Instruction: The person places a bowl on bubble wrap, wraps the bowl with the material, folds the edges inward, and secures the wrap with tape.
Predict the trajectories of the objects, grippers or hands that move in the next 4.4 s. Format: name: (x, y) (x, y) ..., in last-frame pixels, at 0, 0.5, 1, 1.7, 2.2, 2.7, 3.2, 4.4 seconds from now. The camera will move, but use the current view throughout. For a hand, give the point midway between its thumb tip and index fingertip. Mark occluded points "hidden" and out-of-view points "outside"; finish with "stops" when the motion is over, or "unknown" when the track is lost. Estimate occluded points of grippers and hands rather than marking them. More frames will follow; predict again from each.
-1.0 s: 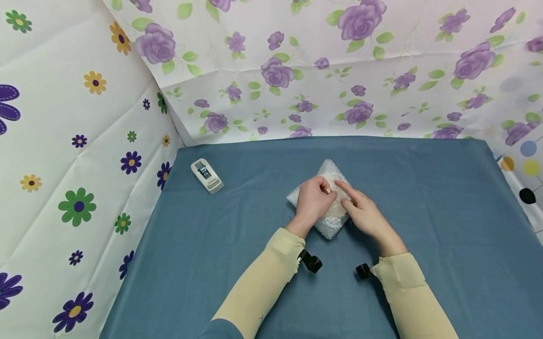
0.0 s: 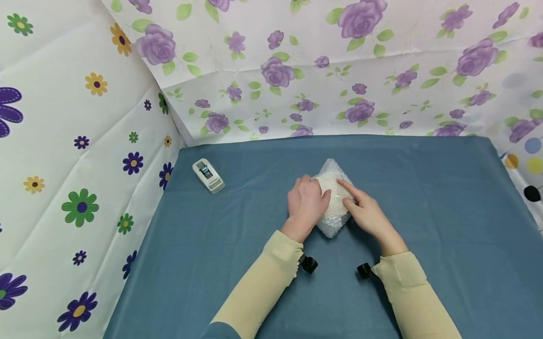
left hand: (319, 194) (319, 192) (317, 192) (317, 176) (322, 176) (322, 176) (323, 177) (314, 173)

